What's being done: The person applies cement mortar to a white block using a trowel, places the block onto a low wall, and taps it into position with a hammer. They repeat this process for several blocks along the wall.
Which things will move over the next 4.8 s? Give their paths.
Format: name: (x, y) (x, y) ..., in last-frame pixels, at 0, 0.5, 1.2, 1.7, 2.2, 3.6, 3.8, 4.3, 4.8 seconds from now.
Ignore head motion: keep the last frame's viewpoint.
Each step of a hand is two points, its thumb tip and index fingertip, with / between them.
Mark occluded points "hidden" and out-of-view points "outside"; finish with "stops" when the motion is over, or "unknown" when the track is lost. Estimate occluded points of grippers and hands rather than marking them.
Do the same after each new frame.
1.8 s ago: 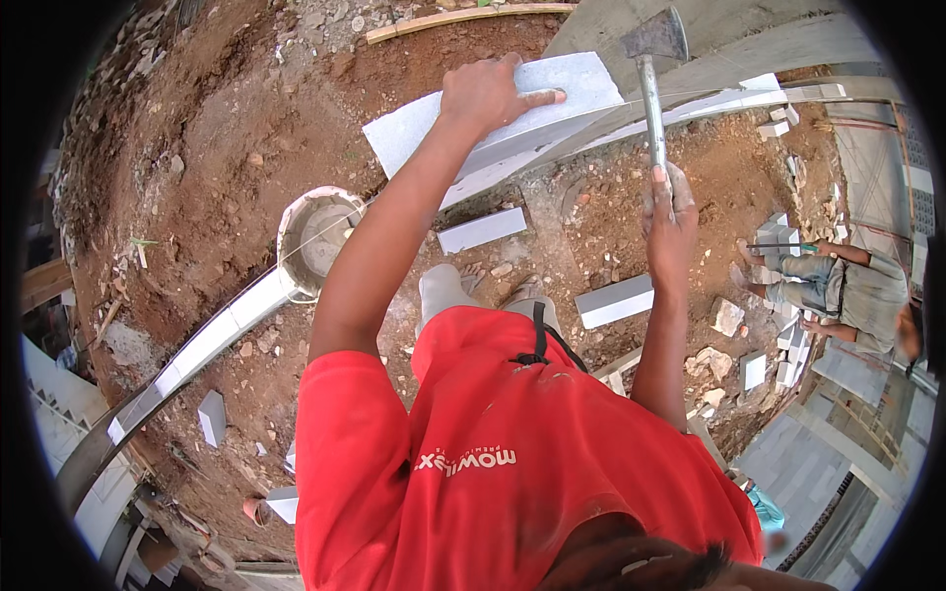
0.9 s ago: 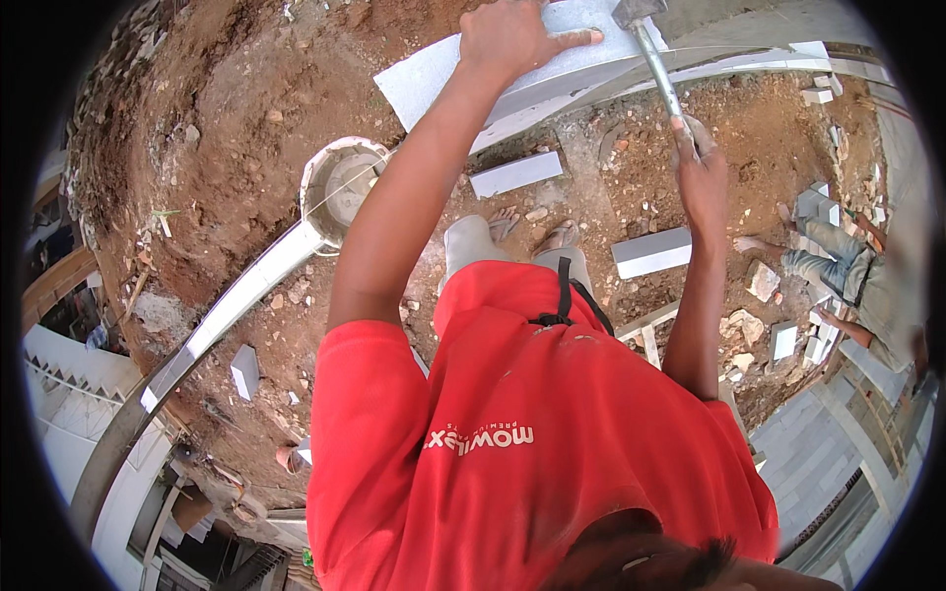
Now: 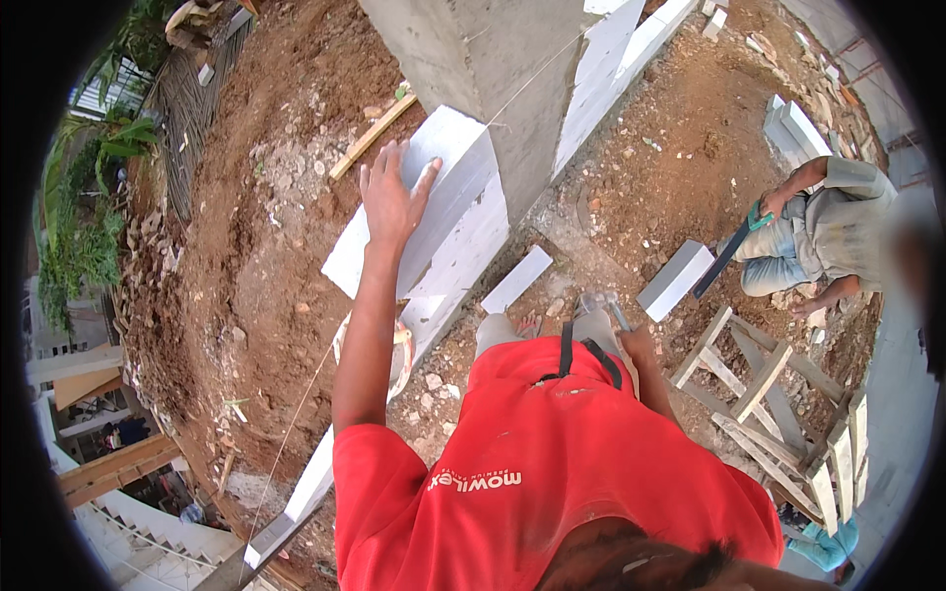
metal-handled hatchet hammer: (619, 315) hidden hidden hidden hidden hidden hidden hidden (557, 288)
left hand: (439, 163)/(403, 143) (461, 187)/(415, 149) (472, 165)/(415, 146) (479, 153)/(442, 140) (573, 265)/(568, 278) (678, 340)/(676, 340) (667, 337)/(667, 336) (576, 403)/(579, 404) (432, 476)/(434, 481)
right hand: (617, 331)/(625, 336) (631, 343)/(630, 343) (652, 292)/(653, 292) (653, 240)/(648, 235) (652, 197)/(655, 203) (597, 230)/(588, 218) (589, 220)/(583, 212) (574, 233)/(562, 221) (571, 295)/(577, 285)

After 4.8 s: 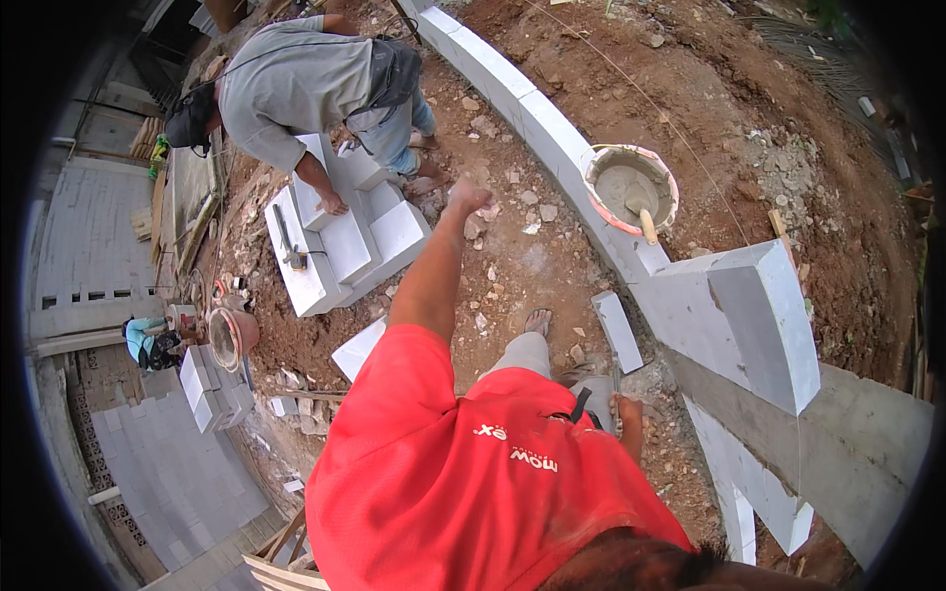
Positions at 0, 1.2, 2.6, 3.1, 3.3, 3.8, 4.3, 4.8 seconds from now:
metal-handled hatchet hammer: (616, 380) (648, 414) hidden hidden hidden hidden hidden hidden
pink mortar bucket: (631, 191) (631, 191) (631, 191) (626, 185) (618, 172) (525, 77) (429, 4) outside
left hand: (476, 195)/(462, 191) (519, 245)/(511, 247) (565, 170)/(549, 174) (628, 173)/(625, 190) (640, 162)/(637, 176) (565, 65)/(560, 84) outside/(466, 2) outside
right hand: (607, 392)/(611, 398) (642, 416)/(649, 425) (645, 241)/(660, 248) (635, 222)/(645, 239) (633, 206)/(642, 222) (573, 124)/(586, 138) (490, 34)/(504, 38) (467, 19)/(484, 21)

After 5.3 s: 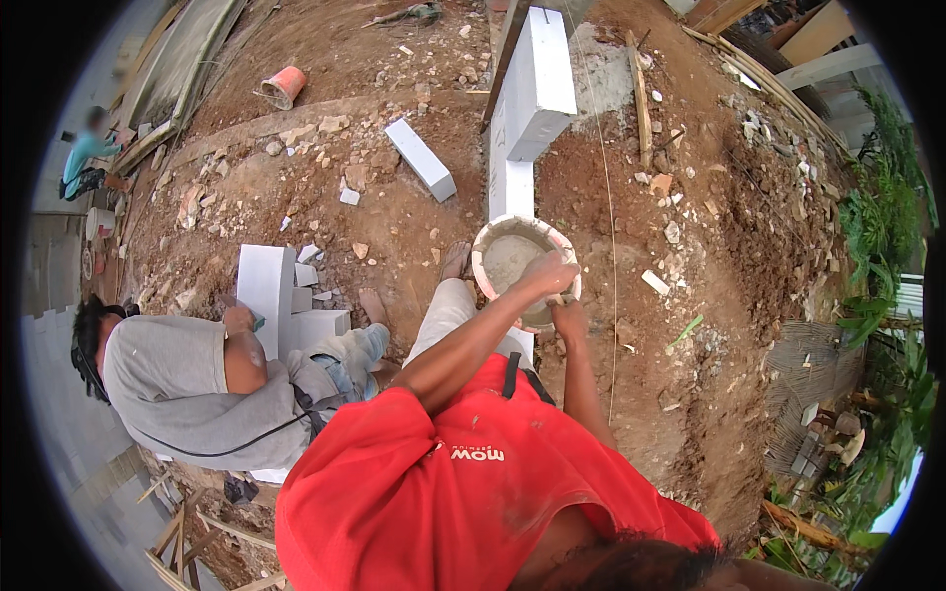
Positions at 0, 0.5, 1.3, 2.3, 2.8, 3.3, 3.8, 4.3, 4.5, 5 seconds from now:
pink mortar bucket: (525, 270) (527, 203) (528, 177) (528, 203) (531, 195) (523, 188) stops
wooden-handled trowel: (515, 552) (515, 552) (515, 552) (515, 260) (530, 252) (552, 114) (550, 43) (564, 47) (559, 72) (558, 95)
left hand: (576, 267)/(556, 271) (574, 224)/(554, 229) (546, 185)/(533, 191) (485, 182)/(488, 181) (490, 178)/(490, 179) (445, 170)/(446, 173) (403, 217)/(405, 220) (403, 209)/(405, 213) (421, 199)/(422, 202) (498, 147)/(499, 150)
right hand: (549, 302)/(562, 304) (548, 261)/(558, 268) (551, 256)/(560, 263) (514, 264)/(507, 264) (525, 272)/(519, 269) (546, 127)/(541, 129) (544, 58)/(551, 62) (554, 62)/(563, 64) (548, 87)/(561, 85) (541, 110)/(558, 106)

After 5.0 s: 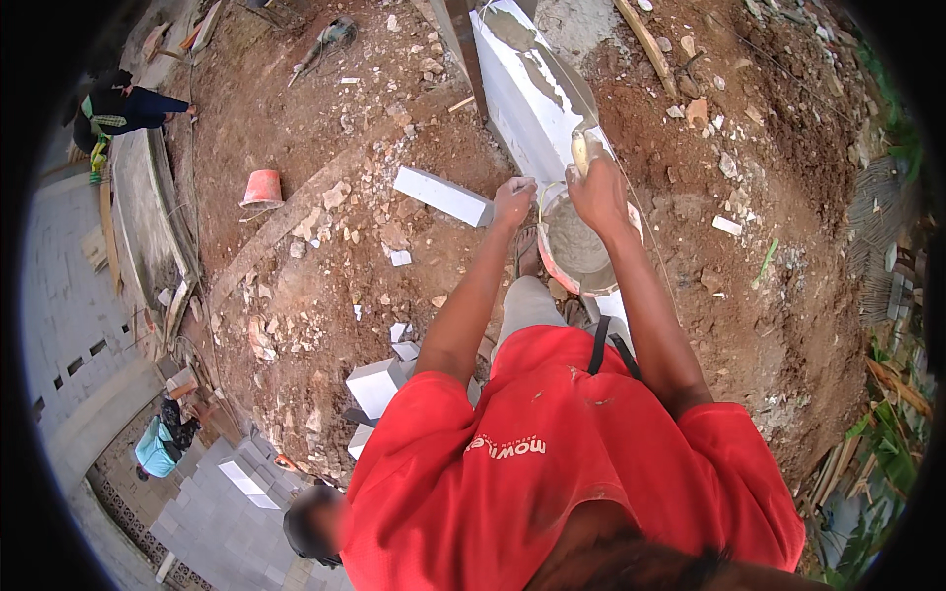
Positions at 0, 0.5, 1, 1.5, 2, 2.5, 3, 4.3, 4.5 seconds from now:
wooden-handled trowel: (579, 133) (624, 279) (596, 284) (609, 292) (604, 163) (616, 180) (574, 110) (599, 256) (597, 262)
left hand: (530, 185)/(530, 182) (538, 226)/(540, 222) (534, 223)/(538, 218) (535, 221)/(539, 219) (539, 218)/(539, 215) (544, 216)/(544, 214) (548, 216)/(548, 214) (454, 208)/(446, 208) (410, 192)/(394, 190)
right hand: (572, 169)/(585, 147) (627, 299)/(636, 292) (600, 299)/(594, 295) (618, 318)/(612, 317) (603, 216)/(608, 198) (611, 218)/(623, 191) (571, 144)/(586, 126) (592, 259)/(599, 263) (592, 266)/(601, 268)

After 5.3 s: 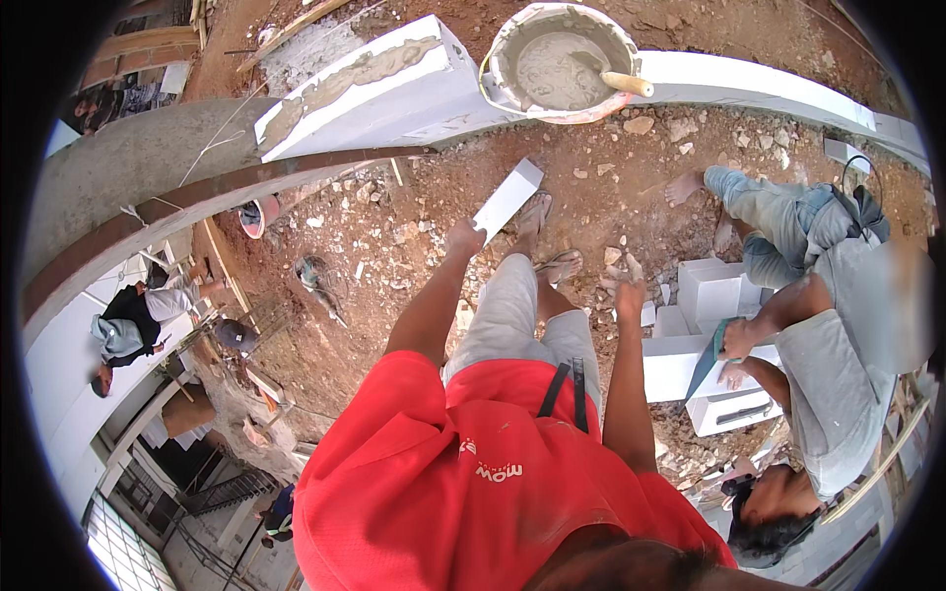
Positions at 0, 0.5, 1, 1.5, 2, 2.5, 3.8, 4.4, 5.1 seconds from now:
wooden-handled trowel: (609, 78) (611, 79) (614, 79) (616, 79) (628, 84) (613, 99) (604, 222) (632, 234) (642, 74)
white concrete block: (506, 201) (515, 188) (525, 198) (586, 197) (579, 195) stops
left hand: (486, 232)/(471, 225) (538, 201)/(501, 166) (511, 225)/(498, 190) (561, 225)/(568, 183) (555, 222)/(561, 175) (551, 213)/(559, 176) (534, 199)/(545, 156) stops
right hand: (620, 275)/(627, 255) (586, 309)/(587, 302) (592, 280)/(591, 272) (631, 83)/(649, 76) (618, 89)/(637, 94) (612, 95)/(616, 105) (612, 248)/(621, 226) (628, 262)/(638, 242) (633, 99)/(654, 97)

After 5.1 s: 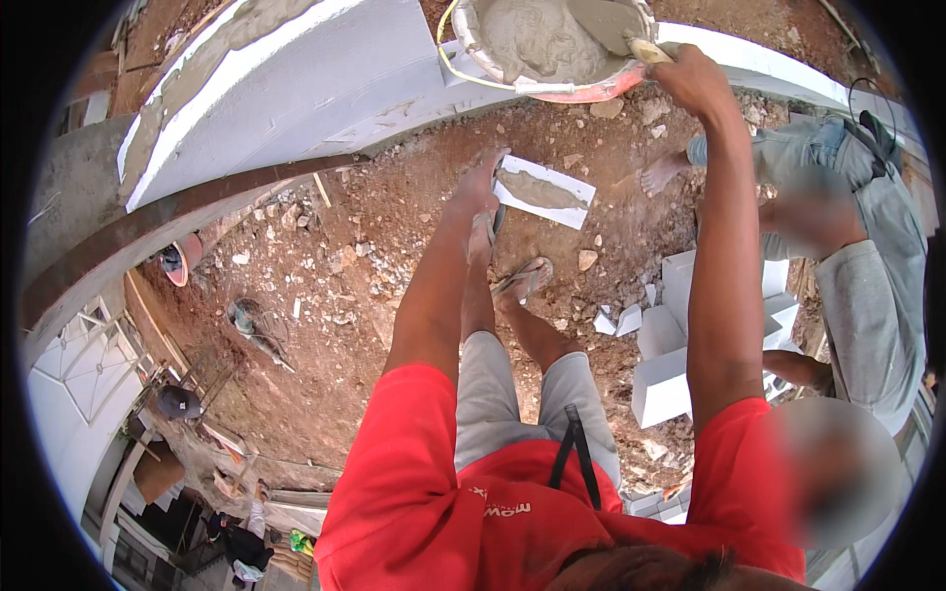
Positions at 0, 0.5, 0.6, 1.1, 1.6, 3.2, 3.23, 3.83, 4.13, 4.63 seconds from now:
wooden-handled trowel: (630, 43) (661, 98) (675, 144) (616, 246) (622, 243) (598, 46) stops
white concrete block: (544, 192) (537, 195) (538, 193) (532, 193) (533, 194) (532, 203) (536, 205) (715, 349) (780, 299) hidden
left hand: (492, 202)/(503, 150) (486, 203)/(499, 152) (484, 204)/(497, 152) (488, 205)/(497, 154) (487, 206)/(498, 151) (507, 204)/(505, 157) (508, 209)/(505, 161) (596, 543)/(581, 343) (467, 581)/(500, 219) unknown
right hand: (644, 70)/(661, 69) (701, 167)/(686, 144) (703, 221)/(691, 182) (622, 294)/(630, 265) (625, 296)/(634, 262) (563, 226)/(577, 194) (566, 228)/(578, 199) (715, 423)/(735, 330) (765, 447)/(832, 257) unknown

